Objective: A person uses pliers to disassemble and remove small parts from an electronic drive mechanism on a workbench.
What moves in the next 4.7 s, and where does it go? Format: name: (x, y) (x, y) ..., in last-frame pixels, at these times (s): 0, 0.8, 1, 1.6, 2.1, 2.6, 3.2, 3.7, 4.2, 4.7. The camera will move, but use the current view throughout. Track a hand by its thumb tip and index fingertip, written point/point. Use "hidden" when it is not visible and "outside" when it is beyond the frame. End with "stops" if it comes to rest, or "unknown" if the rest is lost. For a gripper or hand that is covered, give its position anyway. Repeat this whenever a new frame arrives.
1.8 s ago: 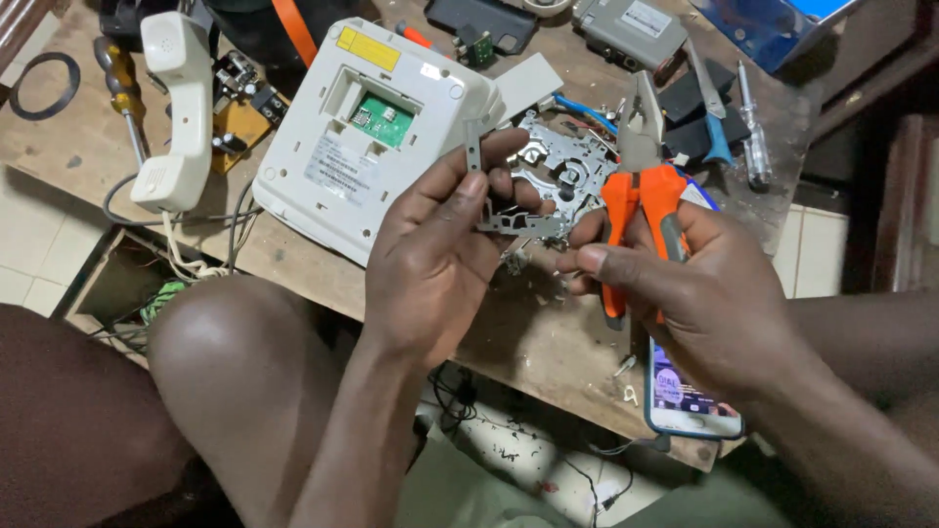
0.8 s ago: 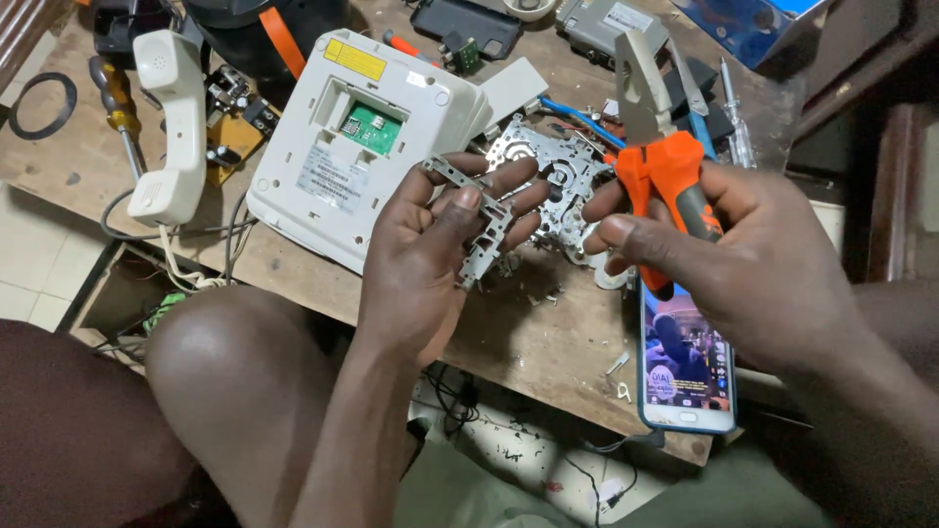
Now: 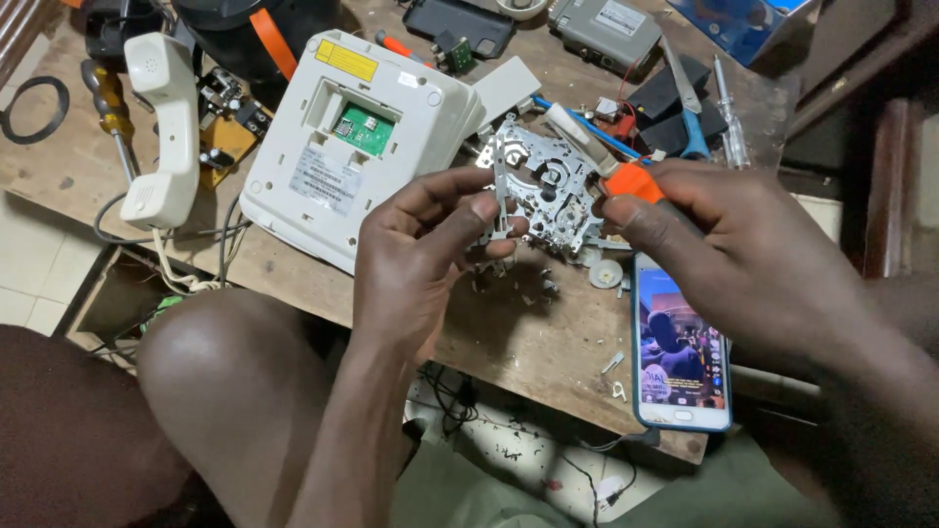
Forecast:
orange-handled pliers: (634, 182) (607, 219) (599, 227) (609, 231) (655, 184) (655, 185) (647, 192) (609, 195) (607, 206) (629, 181)
L-shaped metal bracket: (502, 205) (459, 222) (447, 211) (383, 209) (484, 325) stops
small metal lever piece: (496, 265) (496, 265) (496, 265) (496, 265) (496, 265) (491, 263) (513, 252) (537, 240) (545, 247) (558, 235)
left hand: (493, 205)/(491, 178) (506, 220)/(513, 183) (488, 212)/(472, 148) (370, 180)/(349, 141) (504, 288)/(494, 281) (469, 266)/(483, 258) (490, 218)/(492, 207) (523, 237)/(523, 200) (530, 243)/(530, 193) (547, 250)/(544, 223)
right hand: (614, 203)/(650, 252) (582, 249)/(615, 259) (573, 248)/(614, 284) (586, 257)/(599, 274) (631, 208)/(673, 253) (628, 207)/(705, 258) (621, 217)/(665, 268) (565, 249)/(577, 231) (564, 248)/(561, 228) (583, 232)/(583, 224)

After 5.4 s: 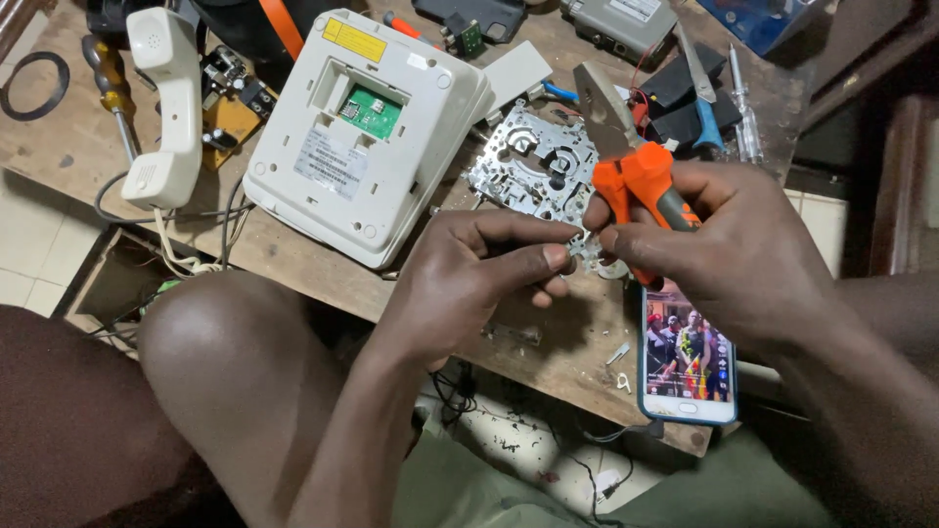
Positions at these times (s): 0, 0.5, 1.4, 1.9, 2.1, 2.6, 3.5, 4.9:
orange-handled pliers: (635, 177) (626, 176) (570, 224) (568, 229) (568, 230) (563, 248) (576, 208) (558, 217)
small metal lever piece: (584, 251) (545, 214) (490, 165) (485, 169) (487, 170) (473, 178) (459, 162) (475, 160)
left hand: (564, 258)/(578, 231) (533, 220)/(533, 205) (474, 173)/(477, 156) (475, 180)/(485, 166) (470, 175)/(483, 168) (470, 189)/(480, 197) (447, 168)/(456, 164) (469, 171)/(470, 153)
right hand: (599, 235)/(592, 217) (592, 211)/(589, 224) (550, 242)/(537, 269) (548, 255)/(549, 255) (544, 262)/(547, 251) (538, 270)/(536, 270) (560, 240)/(575, 264) (550, 242)/(525, 244)

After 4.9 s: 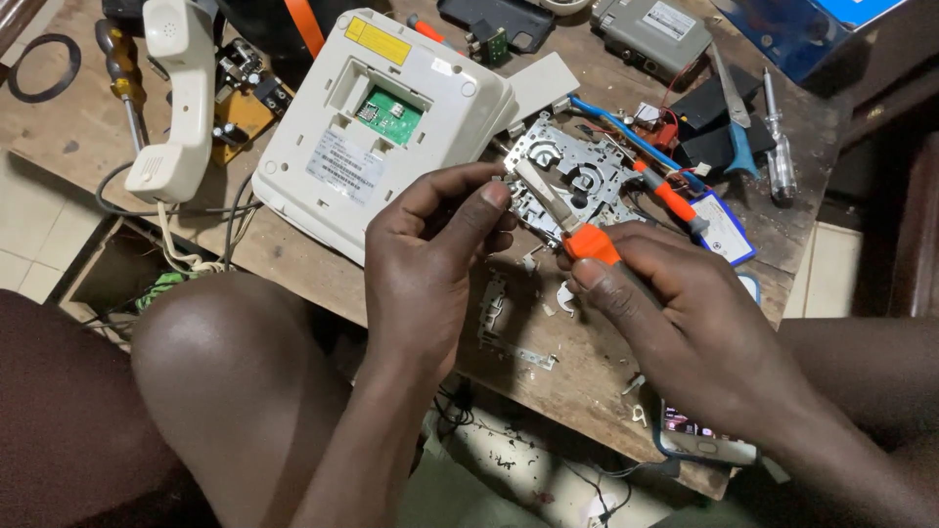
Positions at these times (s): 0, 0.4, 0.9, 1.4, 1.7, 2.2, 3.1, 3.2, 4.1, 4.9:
orange-handled pliers: (593, 245) (590, 250) (591, 249) (603, 237) (600, 242) (601, 246) (596, 254) (596, 255) (646, 222) (655, 208)
small metal lever piece: (508, 179) (505, 182) (483, 182) (479, 177) (492, 178) (494, 180) (499, 199) (502, 196) (583, 243) (570, 234)
left hand: (500, 190)/(500, 169) (498, 191)/(499, 179) (494, 193)/(493, 167) (487, 186)/(496, 135) (500, 194)/(494, 163) (497, 193)/(503, 154) (488, 186)/(498, 185) (485, 187)/(496, 177) (563, 236)/(562, 225) (552, 223)/(556, 216)
right hand: (584, 272)/(553, 270) (579, 276)/(582, 291) (582, 277)/(566, 281) (594, 265)/(571, 259) (592, 271)/(582, 274) (589, 278)/(605, 279) (579, 285)/(595, 278) (586, 280)/(597, 290) (587, 261)/(610, 222) (601, 255)/(619, 242)

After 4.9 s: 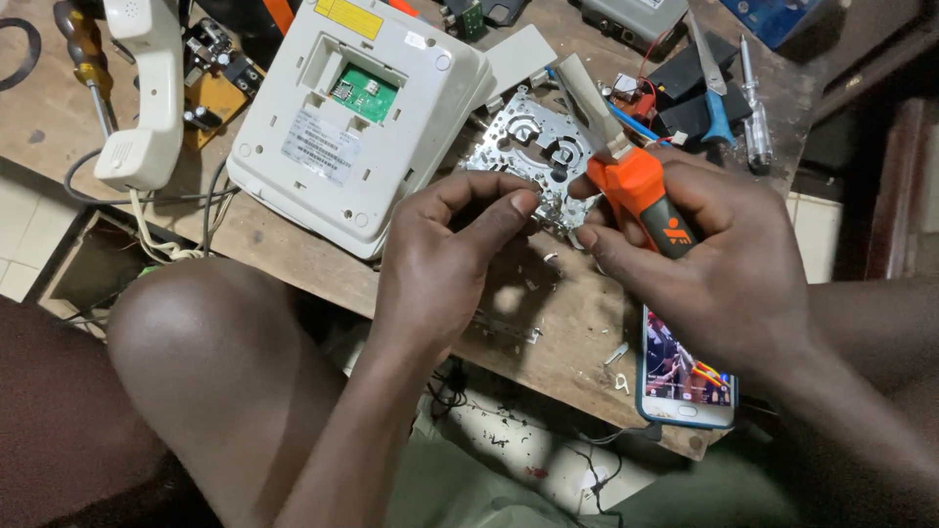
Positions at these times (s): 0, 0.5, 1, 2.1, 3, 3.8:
orange-handled pliers: (632, 180) (625, 189) (620, 189) (594, 219) (599, 219) (580, 240)
small metal lever piece: (549, 210) (540, 194) (529, 194) (486, 162) (489, 158) (473, 184)
left hand: (530, 199)/(535, 193) (520, 191)/(528, 174) (508, 188)/(527, 175) (463, 158)/(489, 133) (477, 165)/(490, 130) (474, 179)/(482, 191)
right hand: (580, 230)/(598, 216) (577, 247)/(587, 232) (577, 240)/(594, 228) (582, 244)/(586, 256) (584, 246)/(603, 253) (569, 273)/(583, 247)

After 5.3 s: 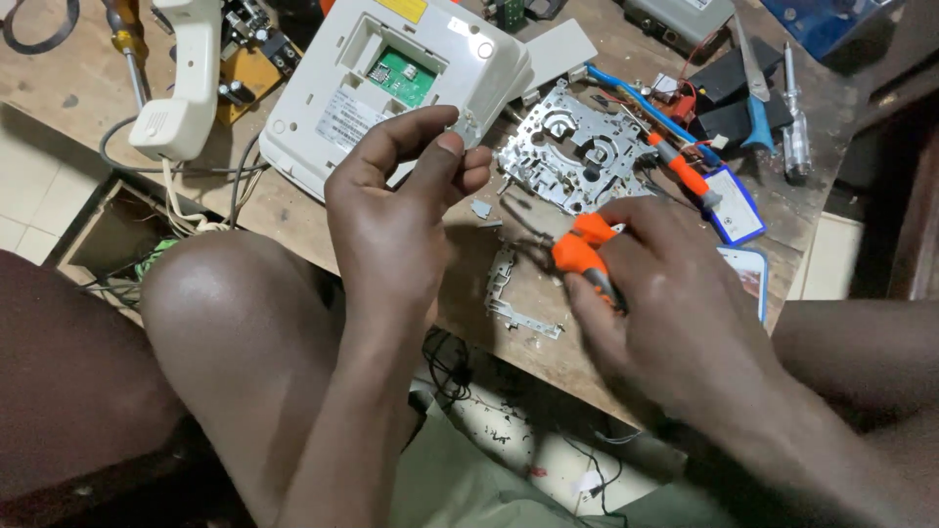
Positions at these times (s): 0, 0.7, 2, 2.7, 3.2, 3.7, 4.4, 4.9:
orange-handled pliers: (584, 246) (534, 284) (554, 293) (554, 293) (539, 293) (539, 293) (574, 262) (590, 234)
small metal lever piece: (465, 128) (497, 139) (602, 207) (606, 211) (507, 147) (520, 150) (436, 104) (482, 123)
left hand: (453, 136)/(455, 118) (488, 141)/(478, 109) (585, 204)/(591, 179) (587, 214)/(599, 192) (504, 156)/(495, 128) (510, 161)/(509, 134) (432, 125)/(420, 101) (474, 137)/(458, 101)
right hand: (568, 278)/(592, 248) (525, 318)/(558, 312) (632, 204)/(622, 191) (629, 199)/(617, 183) (534, 343)/(571, 315) (540, 354)/(576, 332) (588, 288)/(603, 306) (609, 254)/(613, 289)

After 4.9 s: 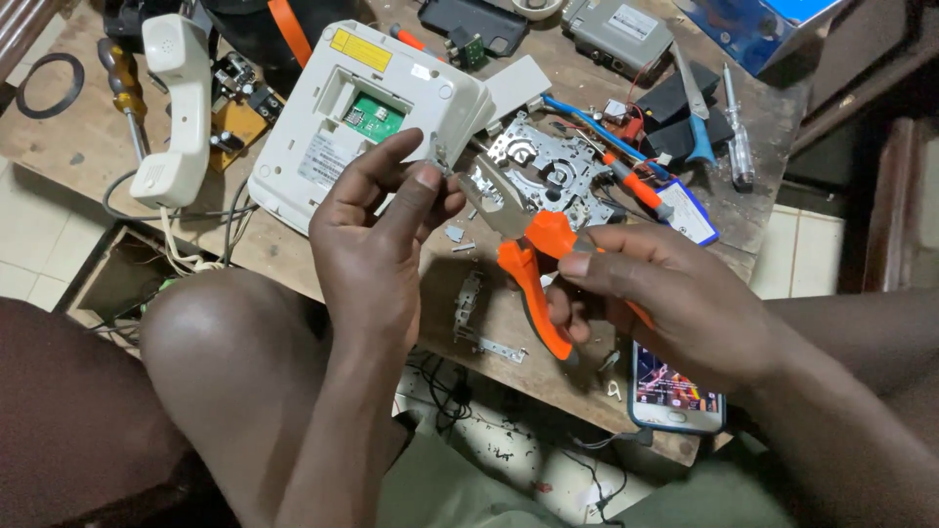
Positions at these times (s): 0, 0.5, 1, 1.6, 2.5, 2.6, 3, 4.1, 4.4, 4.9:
orange-handled pliers: (540, 249) (548, 232) (545, 231) (538, 235) (538, 238) (541, 234) (536, 234) (578, 238) (591, 222) (500, 288)
small metal lever piece: (437, 155) (461, 166) (472, 173) (475, 180) (479, 188) (476, 190) (464, 193) (491, 190) (497, 181) (364, 144)
left hand: (429, 170)/(416, 137) (451, 178)/(452, 150) (469, 190)/(456, 175) (476, 187)/(463, 181) (472, 194)/(463, 178) (466, 195)/(461, 178) (457, 197)/(449, 166) (479, 201)/(484, 177) (500, 198)/(497, 147) (366, 160)/(350, 113)
right hand: (564, 266)/(571, 299) (554, 256)/(558, 283) (547, 255)/(554, 271) (538, 259)/(535, 266) (521, 266)/(535, 287) (516, 259)/(564, 288) (515, 265)/(539, 257) (554, 247)/(591, 249) (560, 251)/(616, 232) (486, 319)/(507, 295)

